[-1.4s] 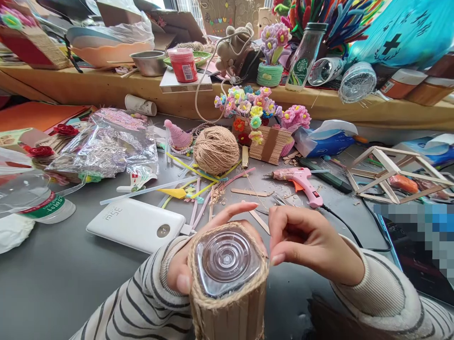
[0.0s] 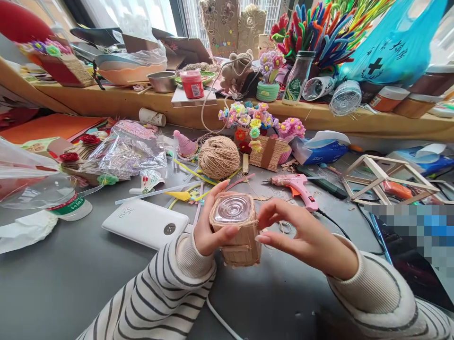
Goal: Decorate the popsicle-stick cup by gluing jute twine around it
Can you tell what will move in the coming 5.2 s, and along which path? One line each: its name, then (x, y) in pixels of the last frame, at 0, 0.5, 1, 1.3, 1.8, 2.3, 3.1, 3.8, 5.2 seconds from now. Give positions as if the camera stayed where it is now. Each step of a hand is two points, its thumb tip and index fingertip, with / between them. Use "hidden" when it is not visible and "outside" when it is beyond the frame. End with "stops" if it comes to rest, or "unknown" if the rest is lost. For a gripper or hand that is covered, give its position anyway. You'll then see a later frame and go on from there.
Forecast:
popsicle-stick cup: (236, 229) (233, 216) (232, 216) (231, 216) (230, 216) (234, 218) (239, 215) (241, 219) (241, 243)
left hand: (236, 230)/(226, 182) (244, 235)/(224, 182) (245, 240)/(224, 181) (247, 239)/(225, 181) (246, 237)/(224, 180) (252, 242)/(223, 182) (250, 246)/(236, 186) (250, 241)/(232, 184) (237, 231)/(242, 192)
right hand: (254, 239)/(258, 227) (252, 231)/(257, 228) (246, 236)/(257, 229) (249, 237)/(256, 230) (254, 227)/(258, 231) (253, 233)/(258, 234) (254, 230)/(262, 232) (260, 226)/(269, 229) (261, 226)/(254, 225)

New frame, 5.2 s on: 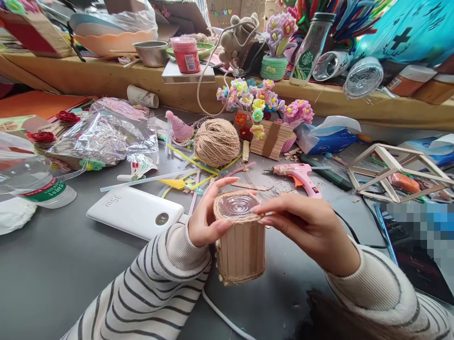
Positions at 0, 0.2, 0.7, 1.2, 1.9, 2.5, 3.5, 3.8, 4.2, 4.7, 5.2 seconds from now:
popsicle-stick cup: (239, 237) (240, 239) (240, 238) (237, 238) (231, 244) (232, 234) (224, 205) (230, 203) (231, 205) (237, 203) (244, 209)
jute twine strand: (258, 217) (258, 220) (257, 221) (253, 224) (260, 233) (261, 245) (263, 206) (257, 218) (257, 223) (260, 221) (273, 202)
left hand: (234, 224)/(241, 181) (234, 228)/(244, 182) (232, 227)/(245, 182) (248, 225)/(234, 181) (229, 247)/(236, 181) (217, 255)/(230, 178) (243, 235)/(212, 173) (243, 243)/(220, 172) (236, 228)/(224, 176) (258, 222)/(237, 176) (257, 181)/(257, 178)
right hand: (262, 219)/(254, 217) (258, 224)/(256, 221) (258, 225)/(259, 223) (254, 229)/(257, 228) (259, 235)/(257, 215) (262, 254)/(262, 229) (266, 213)/(252, 197) (256, 209)/(258, 198) (247, 232)/(263, 220) (252, 228)/(263, 225) (258, 209)/(271, 212)

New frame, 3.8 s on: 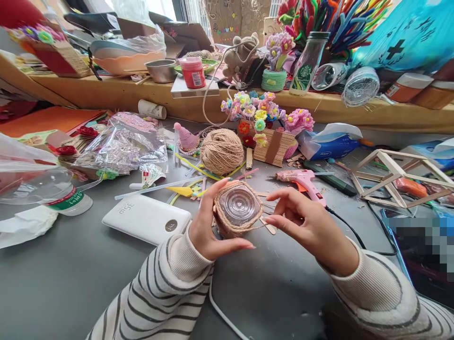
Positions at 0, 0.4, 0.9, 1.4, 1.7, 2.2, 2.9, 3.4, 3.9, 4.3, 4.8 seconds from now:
popsicle-stick cup: (237, 210) (237, 211) (244, 210) (250, 216) (250, 216) (249, 215) (240, 209) (241, 210) (236, 204) stops
jute twine strand: (263, 224) (262, 229) (266, 227) (278, 209) (276, 210) (282, 227) stops
pink hot glue gun: (301, 180) (301, 180) (301, 180) (301, 180) (301, 180) (301, 180) (296, 178) (308, 169) (304, 182) stops
left hand: (250, 249)/(227, 180) (243, 234)/(230, 183) (264, 228)/(243, 184) (262, 188)/(261, 185) (262, 192)/(267, 189) (257, 209)/(248, 184) (242, 206)/(235, 179) (247, 212)/(235, 181) (249, 221)/(231, 180) stops
right hand: (261, 215)/(264, 205) (254, 238)/(269, 227) (259, 234)/(269, 231) (264, 216)/(277, 218) (262, 219)/(279, 222) (286, 184)/(295, 204) (289, 182)/(303, 179) (301, 175)/(311, 180) (299, 192)/(308, 196) (300, 192)/(315, 204) (301, 191)/(321, 206)

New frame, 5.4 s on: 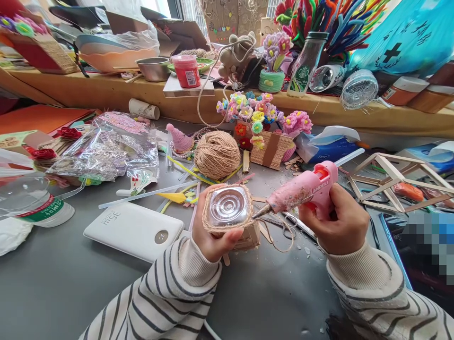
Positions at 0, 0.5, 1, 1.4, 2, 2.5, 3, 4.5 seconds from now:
pink hot glue gun: (306, 188) (310, 188) (312, 187) (313, 187) (313, 185) (312, 184) (315, 183) (317, 180)
left hand: (240, 231)/(224, 188) (241, 232)/(226, 189) (239, 233)/(224, 188) (239, 231)/(224, 188) (240, 233)/(226, 189) (241, 236)/(228, 187) (242, 237)/(228, 186) (245, 241)/(231, 189)
right hand: (305, 199)/(326, 217) (306, 200)/(324, 214) (307, 198)/(324, 212) (309, 196)/(326, 213) (310, 196)/(329, 213) (310, 195)/(328, 212) (310, 193)/(329, 211) (312, 192)/(332, 209)

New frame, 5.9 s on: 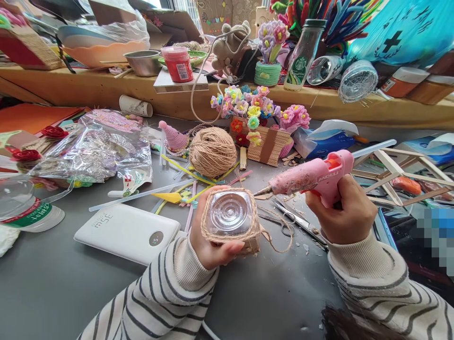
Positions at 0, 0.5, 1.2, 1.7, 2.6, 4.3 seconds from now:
jute twine strand: (279, 238) (279, 238) (279, 238) (279, 238) (279, 238) (261, 234)
pink hot glue gun: (316, 176) (315, 175) (315, 175) (314, 175) (301, 172) (295, 182)
left hand: (242, 249)/(229, 190) (244, 250)/(232, 192) (246, 251)/(230, 186) (247, 253)/(233, 189) (216, 235)/(223, 186) unknown
right hand: (312, 188)/(331, 204) (309, 186)/(328, 202) (308, 185)/(328, 201) (309, 185)/(324, 201) (295, 180)/(307, 191) (259, 243)/(259, 237)

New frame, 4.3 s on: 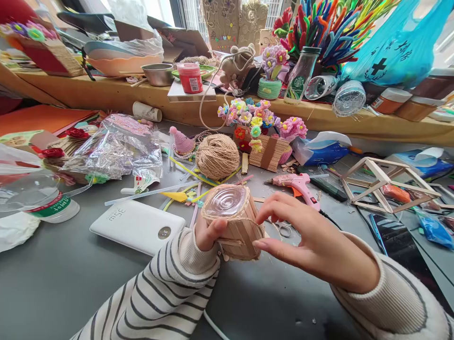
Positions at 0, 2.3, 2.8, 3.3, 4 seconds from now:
jute twine strand: (261, 229) (266, 235) (263, 236) (262, 221) (258, 211)
right hand: (259, 236)/(259, 231) (269, 233)/(276, 242) (268, 232)/(275, 242) (265, 219)/(273, 229) (265, 211)/(266, 218)

